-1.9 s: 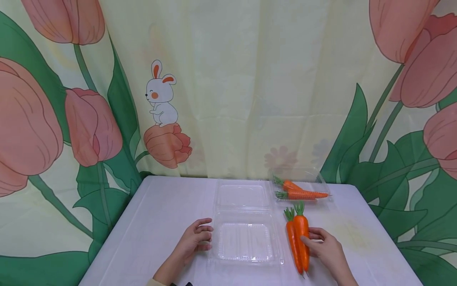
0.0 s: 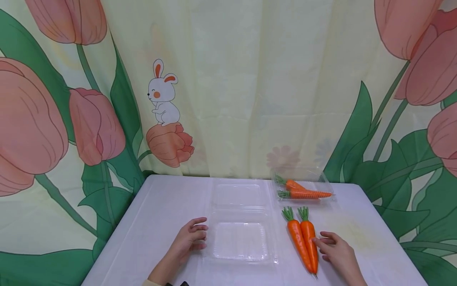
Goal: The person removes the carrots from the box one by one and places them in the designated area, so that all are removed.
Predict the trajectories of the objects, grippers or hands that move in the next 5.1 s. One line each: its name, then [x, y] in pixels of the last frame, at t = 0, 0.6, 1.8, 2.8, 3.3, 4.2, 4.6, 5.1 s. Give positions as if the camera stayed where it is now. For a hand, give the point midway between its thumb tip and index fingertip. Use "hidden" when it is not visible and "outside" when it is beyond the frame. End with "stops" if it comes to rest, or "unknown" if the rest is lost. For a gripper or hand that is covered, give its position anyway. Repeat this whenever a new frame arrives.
clear plastic clamshell box: [239, 226] [227, 226] [226, 225] [209, 224] [196, 225] [174, 222] [168, 219] [166, 217]
clear plastic clamshell box: [303, 187] [303, 187] [303, 187] [301, 187] [289, 186] [269, 187] [258, 189] [253, 192]
orange toy carrot: [306, 195] [306, 195] [306, 195] [305, 195] [292, 195] [271, 194] [261, 197] [255, 201]
orange toy carrot: [296, 187] [296, 187] [296, 187] [295, 187] [284, 186] [264, 186] [254, 189] [250, 192]
left hand: [208, 227] [195, 227] [268, 250] [247, 247] [234, 245] [206, 240] [195, 237] [208, 227]
right hand: [321, 239] [323, 239] [339, 217] [338, 197] [322, 198] [299, 197] [288, 201] [282, 202]

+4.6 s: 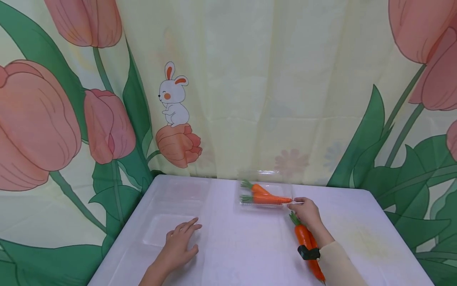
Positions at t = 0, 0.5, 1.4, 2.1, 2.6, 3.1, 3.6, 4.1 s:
clear plastic clamshell box: [266, 191] [260, 195] [259, 205] [258, 212] [257, 214] [257, 217] stops
orange toy carrot: [268, 200] [262, 204] [262, 216] [260, 224] [259, 227] [259, 231] stops
orange toy carrot: [261, 191] [257, 194] [257, 205] [255, 213] [254, 216] [255, 219] stops
left hand: [201, 237] [215, 228] [227, 223] [228, 228] [227, 231] [227, 235] [227, 237] [229, 238]
right hand: [296, 205] [289, 206] [294, 219] [294, 231] [295, 234] [293, 237] stops

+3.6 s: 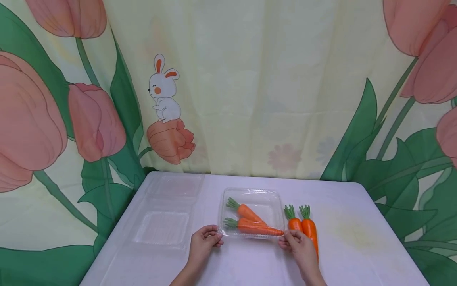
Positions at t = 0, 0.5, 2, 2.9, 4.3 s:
clear plastic clamshell box: [251, 214] [253, 215] [253, 225] [251, 218] [251, 219]
orange toy carrot: [253, 227] [255, 228] [254, 243] stops
orange toy carrot: [250, 215] [251, 216] [249, 232] stops
right hand: [288, 233] [289, 234] [293, 219] [295, 187] [282, 196]

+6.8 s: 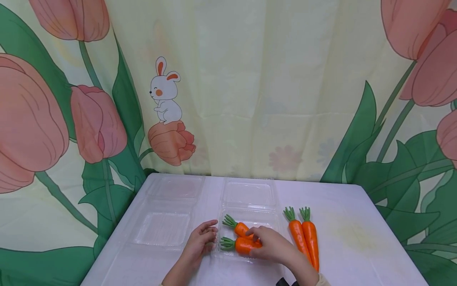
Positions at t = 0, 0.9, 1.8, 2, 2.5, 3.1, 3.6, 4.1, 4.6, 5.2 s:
orange toy carrot: [251, 247] [251, 248] [253, 234] [255, 227] [255, 225] [255, 223] [257, 223] [261, 224] [270, 226] [285, 231]
right hand: [249, 248] [250, 249] [252, 233] [253, 227] [256, 220] [259, 213] [262, 211] [266, 212] [275, 214] [290, 219]

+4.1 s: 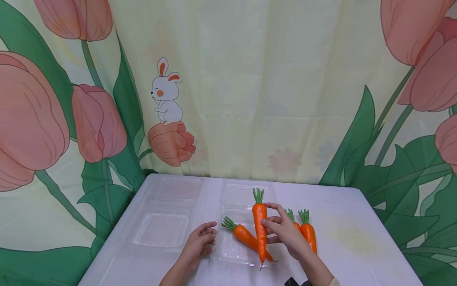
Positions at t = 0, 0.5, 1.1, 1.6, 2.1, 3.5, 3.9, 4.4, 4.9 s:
orange toy carrot: [261, 226] [269, 228] [285, 233] [303, 240] [314, 242] [324, 243] [324, 243] stops
right hand: [266, 214] [274, 216] [289, 221] [308, 228] [320, 229] [328, 234] [328, 235] [330, 236] [332, 233]

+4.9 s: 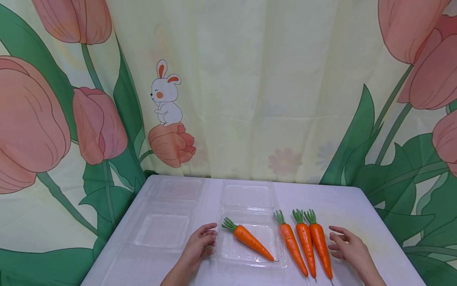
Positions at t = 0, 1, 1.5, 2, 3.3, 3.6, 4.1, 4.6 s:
orange toy carrot: [248, 240] [248, 240] [248, 240] [248, 240] [248, 239] [247, 239] [247, 237] [251, 228]
right hand: [333, 232] [308, 224] [289, 225] [267, 232] [254, 244] [254, 246] [253, 243] [256, 233]

